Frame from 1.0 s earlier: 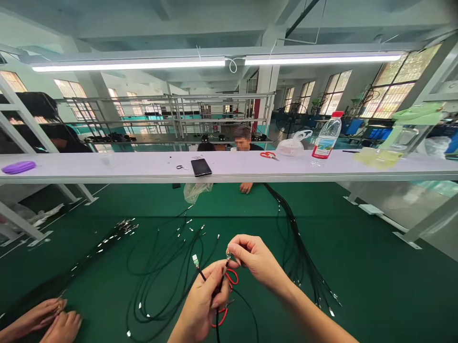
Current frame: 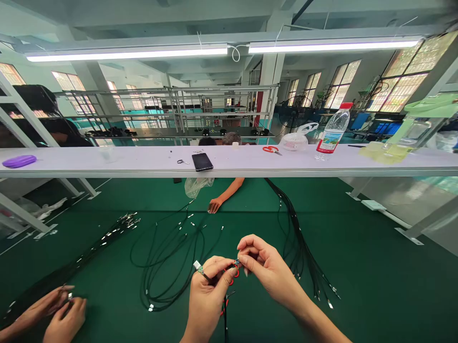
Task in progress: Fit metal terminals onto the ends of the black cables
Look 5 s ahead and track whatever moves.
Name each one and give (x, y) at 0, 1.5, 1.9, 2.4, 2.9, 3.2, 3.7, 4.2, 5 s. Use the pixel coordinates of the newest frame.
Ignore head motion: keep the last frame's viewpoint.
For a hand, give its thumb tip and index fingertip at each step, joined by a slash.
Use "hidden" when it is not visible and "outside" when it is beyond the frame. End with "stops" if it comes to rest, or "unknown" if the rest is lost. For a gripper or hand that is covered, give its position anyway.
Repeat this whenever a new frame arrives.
black cable with metal terminals: (223, 281) (223, 290) (224, 289) (224, 284) (225, 290) (225, 288) (233, 295) (232, 296) (185, 299)
left hand: (236, 269)/(239, 269) (239, 277)/(243, 275) (240, 277)/(244, 273) (233, 273)/(237, 270) (240, 273)/(241, 270) (243, 275)/(243, 272) (254, 286)/(253, 289) (245, 284)/(244, 283) unknown
right hand: (240, 255)/(240, 252) (243, 256)/(252, 276) (243, 256)/(251, 275) (243, 262)/(242, 271) (244, 260)/(243, 269) (244, 261)/(243, 264) (224, 255)/(225, 263) (240, 245)/(240, 251) (263, 276)/(265, 279)

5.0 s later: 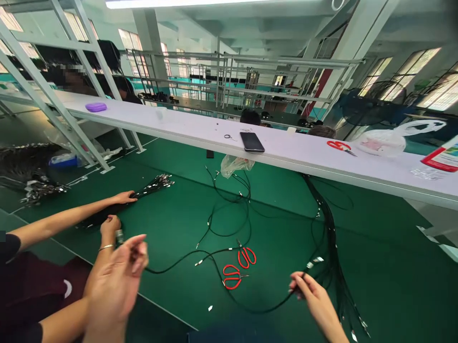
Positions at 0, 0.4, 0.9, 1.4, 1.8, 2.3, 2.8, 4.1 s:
black cable with metal terminals: (208, 262) (183, 276) (128, 306) (211, 250) (238, 262) (243, 273) (241, 274) (243, 280)
black cable with metal terminals: (218, 251) (218, 251) (215, 266) (233, 257) (271, 299) (288, 316) (278, 308) (276, 309)

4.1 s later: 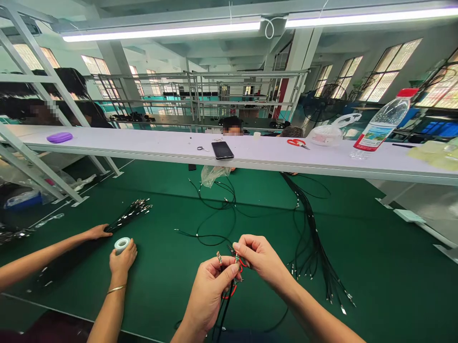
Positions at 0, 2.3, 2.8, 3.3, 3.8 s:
black cable with metal terminals: (222, 281) (203, 246) (220, 262) (220, 264) (217, 270)
black cable with metal terminals: hidden (242, 271) (224, 265) (231, 253) (232, 255)
left hand: (239, 264)/(240, 271) (216, 239)/(213, 240) (233, 246)/(235, 255) (231, 248)/(236, 257) (237, 256)/(237, 258)
right hand: (233, 243)/(243, 259) (245, 278)/(246, 282) (252, 231)/(247, 233) (243, 229)/(245, 241) (248, 240)/(249, 238)

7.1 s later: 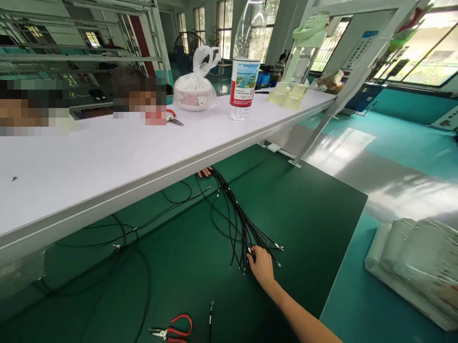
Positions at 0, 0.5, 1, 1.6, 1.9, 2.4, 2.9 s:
black cable with metal terminals: (240, 233) (239, 238) outside hidden hidden hidden hidden
right hand: (252, 252)/(252, 252) (255, 266)/(252, 270) outside unknown

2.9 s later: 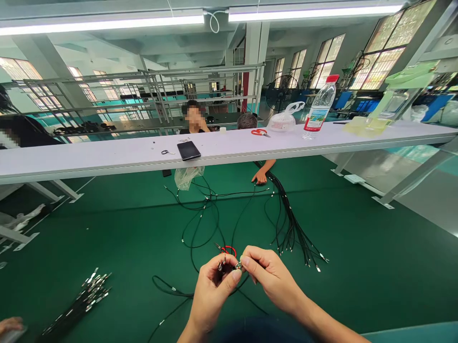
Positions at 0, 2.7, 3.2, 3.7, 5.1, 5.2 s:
black cable with metal terminals: (225, 273) hidden (200, 247) (203, 266) (203, 270) (203, 271)
black cable with metal terminals: hidden (255, 225) (208, 248) hidden hidden hidden
right hand: (242, 257)/(250, 277) (255, 220)/(252, 224) unknown

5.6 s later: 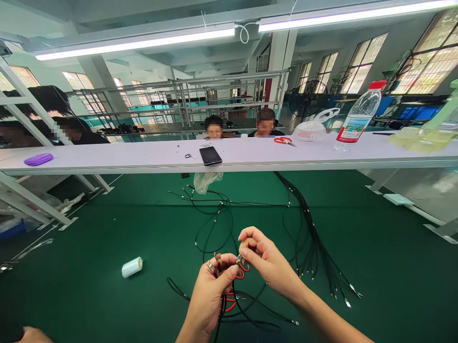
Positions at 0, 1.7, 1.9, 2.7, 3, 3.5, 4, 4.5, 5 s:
black cable with metal terminals: (223, 281) hidden hidden (213, 256) (234, 279) (240, 292) (236, 285) (237, 285) (240, 287)
black cable with metal terminals: hidden (227, 222) (227, 222) (219, 255) hidden hidden hidden hidden hidden
right hand: (242, 247)/(242, 243) (225, 218)/(227, 218) (224, 217)/(226, 220) (232, 296)/(235, 295) (251, 239)/(245, 243) (258, 253)/(251, 246) (255, 255)/(250, 249) (255, 254)/(249, 248) (255, 253)/(267, 267)

